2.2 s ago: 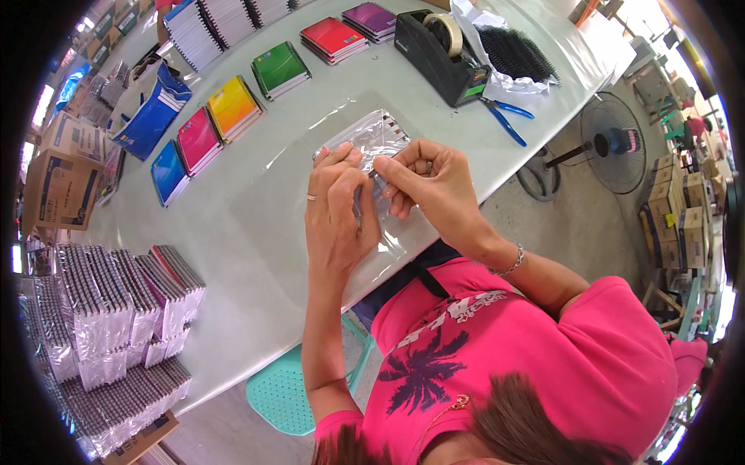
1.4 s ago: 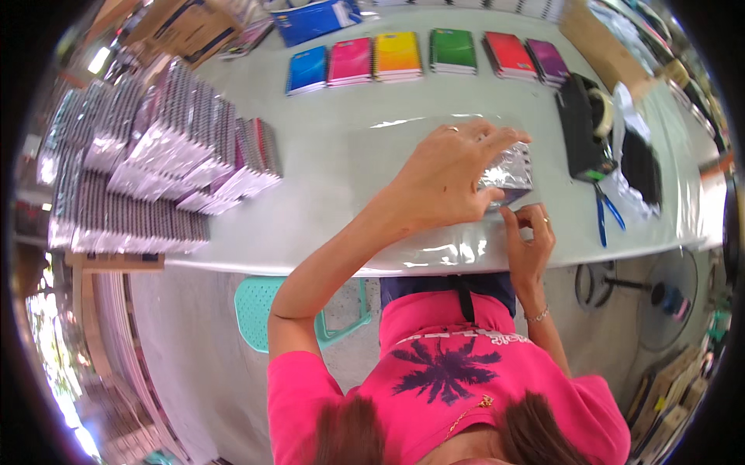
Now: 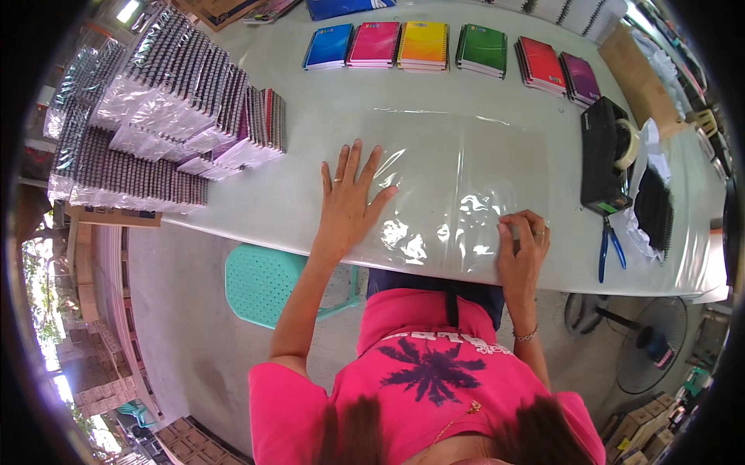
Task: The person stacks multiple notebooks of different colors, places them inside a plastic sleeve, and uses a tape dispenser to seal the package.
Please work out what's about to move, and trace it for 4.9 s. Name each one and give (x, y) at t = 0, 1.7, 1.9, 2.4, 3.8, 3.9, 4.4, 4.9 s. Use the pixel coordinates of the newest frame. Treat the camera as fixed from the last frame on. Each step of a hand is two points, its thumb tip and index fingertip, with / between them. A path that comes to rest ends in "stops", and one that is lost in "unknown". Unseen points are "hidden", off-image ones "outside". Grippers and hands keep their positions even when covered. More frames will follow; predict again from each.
clear plastic sheet: (436, 192) (409, 187) (407, 186) (404, 184) (404, 186) (404, 186) (403, 186) (410, 181)
left hand: (390, 189)/(376, 150) (382, 121)/(375, 119) (378, 114)/(376, 115) (383, 114)/(377, 114) (381, 108)/(381, 107) (381, 109)/(380, 108) (378, 98)/(384, 97) (383, 109)/(381, 100)
right hand: (504, 228)/(507, 222) (404, 108)/(401, 105) (406, 103)/(404, 102) (414, 101)/(411, 101) (405, 101)/(402, 97) (407, 96)/(403, 94) (397, 106)/(402, 100) (414, 88)/(412, 91)

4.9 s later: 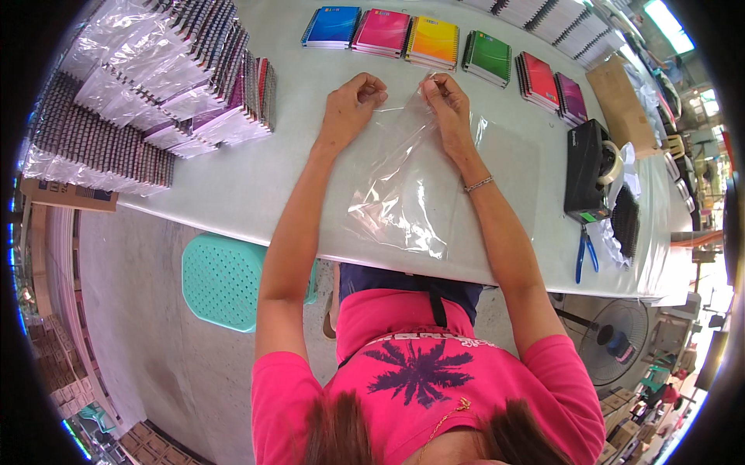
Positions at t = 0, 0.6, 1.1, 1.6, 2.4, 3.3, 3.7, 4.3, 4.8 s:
clear plastic sheet: (403, 177) (400, 178) (396, 179) (399, 177) (426, 176) (446, 185) (444, 178) (444, 176) (447, 182)
left hand: (386, 99)/(383, 89) (387, 85)/(387, 86) (400, 107)/(391, 107) (416, 109)/(402, 107) (389, 117)/(379, 114) (383, 115)/(371, 102) (377, 88)/(360, 74) (353, 66)/(353, 62) (357, 69)/(356, 64)
right hand: (425, 82)/(420, 85) (429, 79)/(418, 88) (429, 80)/(418, 75) (440, 82)/(424, 72) (494, 71)/(476, 68) (523, 149)/(524, 138) (493, 106)/(492, 95) (479, 114)/(477, 109) (577, 95)/(581, 96)

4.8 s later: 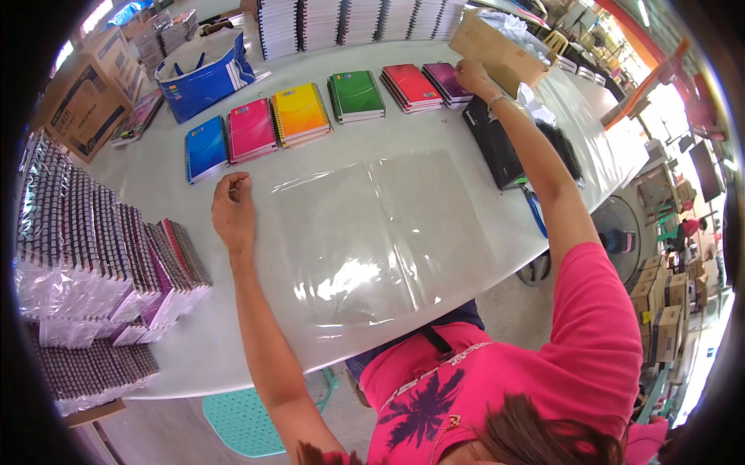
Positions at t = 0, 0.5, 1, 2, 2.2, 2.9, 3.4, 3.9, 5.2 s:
purple spiral notebook: (446, 80) (446, 75) (327, 148) (287, 169) (316, 196) (265, 200) (375, 198) hidden hidden
red spiral notebook: (411, 85) (411, 85) (411, 85) (333, 79) (289, 147) (236, 172) (333, 178) (357, 193) (358, 192)
left hand: (243, 182)/(241, 177) (242, 158)/(241, 153) (303, 150)/(298, 134) (267, 161)/(275, 152) (265, 153)/(279, 141) (227, 168)/(225, 164) (327, 171)/(325, 166) (358, 186)/(350, 178) (357, 184)/(350, 176)
right hand: (447, 72)/(452, 70) (448, 82)/(462, 80) (334, 140)/(335, 129) (350, 76)/(349, 66) (299, 142)/(309, 115) (333, 100)/(346, 88) (338, 120)/(335, 99) (355, 119)/(344, 96) (359, 115)/(348, 98)

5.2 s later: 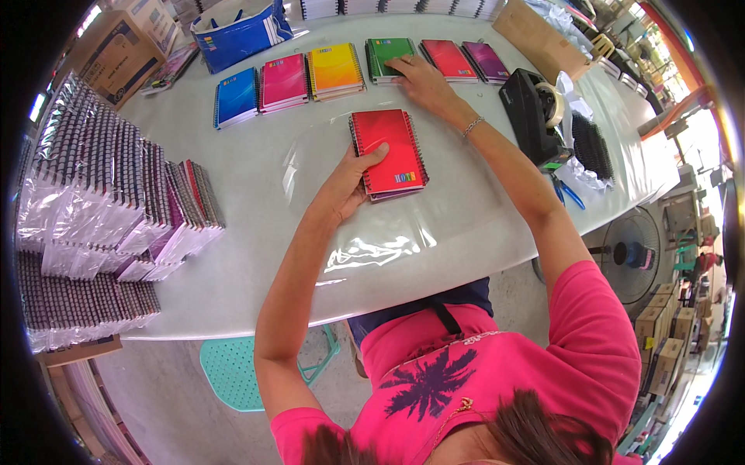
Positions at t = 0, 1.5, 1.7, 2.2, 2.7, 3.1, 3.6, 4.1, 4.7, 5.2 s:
red spiral notebook: (388, 151) (385, 145) (383, 147) (364, 166) (367, 167) (365, 167) (367, 165) (363, 158) hidden hidden
green spiral notebook: (390, 58) (394, 53) (396, 62) (401, 144) (402, 146) (402, 146) (404, 144) (397, 144) (414, 141) (421, 158)
yellow spiral notebook: (335, 69) (335, 69) (335, 69) (335, 69) (335, 69) (335, 69) (330, 53) (392, 90) (373, 154) (370, 159)
left hand: (387, 142)/(382, 135) (367, 125)/(385, 131) (353, 118)/(386, 125) (376, 140)/(387, 142) (377, 141)/(389, 142) (376, 141)/(386, 142) (379, 139)/(388, 140) (359, 115)/(387, 126) (375, 132)/(388, 133) (382, 136)/(393, 135)
right hand: (397, 79)/(388, 62) (413, 71)/(402, 53) (428, 91)/(413, 69) (362, 83)/(355, 77) (328, 98)/(308, 75) (330, 91)/(309, 88) (338, 61)/(323, 51) (413, 117)/(397, 91) (311, 93)/(306, 84) (288, 109)/(277, 86)

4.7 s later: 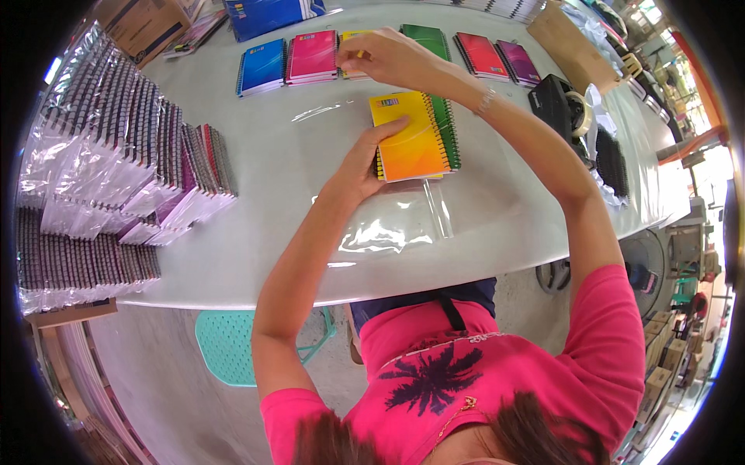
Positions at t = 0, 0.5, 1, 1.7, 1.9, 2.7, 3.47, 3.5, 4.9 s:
green spiral notebook: (445, 130) (451, 148) (447, 132) (446, 128) (448, 128) (451, 136) (421, 108) (417, 105) (317, 67)
yellow spiral notebook: (409, 136) (412, 139) (411, 136) (412, 134) (414, 135) (443, 152) (413, 124) (409, 120) (304, 131)
pink spiral notebook: (313, 56) (313, 56) (322, 32) (436, 46) (436, 54) (408, 125) (375, 113) (371, 110) (292, 125)
left hand: (405, 116)/(417, 119) (413, 121)/(422, 122) (411, 118)/(421, 121) (394, 102)/(414, 112) (390, 100)/(413, 111) (406, 106)/(416, 119) (378, 98)/(382, 100) (373, 96)/(377, 98) (305, 92)/(372, 79)
right hand: (343, 69)/(339, 59) (315, 83)/(306, 59) (337, 37)/(331, 26) (483, 43)/(472, 32) (474, 39)/(463, 27) (424, 93)/(402, 92) (455, 98)/(447, 93) (456, 101)/(448, 95) (415, 144)/(408, 95)

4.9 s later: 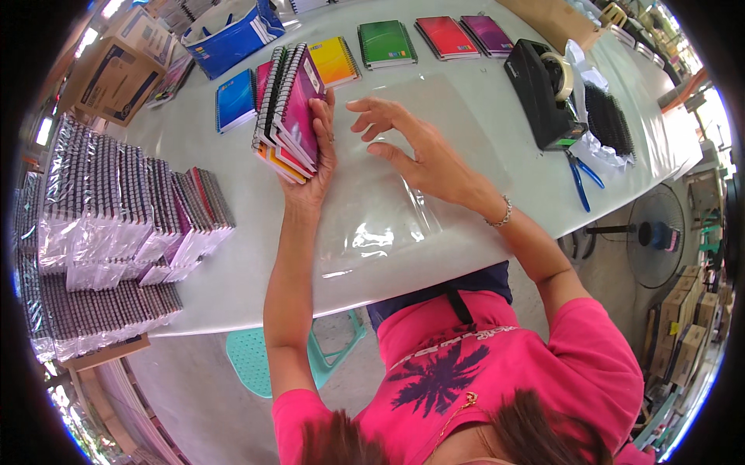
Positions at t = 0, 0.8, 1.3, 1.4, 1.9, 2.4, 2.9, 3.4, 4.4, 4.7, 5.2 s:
purple spiral notebook: (297, 110) (285, 128) (282, 138) (280, 139) (301, 142) hidden hidden hidden hidden hidden hidden
purple spiral notebook: (306, 105) (317, 124) (317, 121) (319, 117) (390, 82) (397, 119) hidden hidden hidden hidden hidden
green spiral notebook: (275, 95) (263, 127) (250, 134) (243, 137) (267, 135) (372, 116) (391, 112) (388, 107) (400, 114) (399, 118) hidden
yellow spiral notebook: (274, 159) hidden hidden hidden hidden (350, 128) (377, 119) (380, 118) (393, 124) (392, 125) hidden
pink spiral notebook: (267, 153) hidden hidden hidden hidden (323, 130) (345, 125) (348, 125) (361, 129) (362, 131) (323, 122)
green spiral notebook: (387, 43) (387, 43) (387, 43) (387, 43) (387, 43) (387, 43) (387, 43) (387, 43) (385, 44) (382, 32) (369, 122)
left hand: (270, 121)/(330, 92) (274, 128)/(310, 91) (268, 136)/(290, 106) (266, 139)/(287, 109) (284, 123)/(309, 99) (303, 126)/(335, 110) (338, 118)/(350, 111) (348, 114)/(354, 112) (357, 115)/(370, 116) (325, 107)/(361, 107) (350, 110)/(368, 109)
right hand: (375, 150)/(355, 105) (339, 206)/(318, 160) (354, 179)/(328, 147) (366, 166)/(336, 147) (416, 104)/(429, 83) (396, 98)/(390, 96) (471, 178)/(471, 145) (473, 194)/(477, 158) (406, 60)/(388, 42) (401, 18)/(389, 15) (297, 66)/(291, 70)

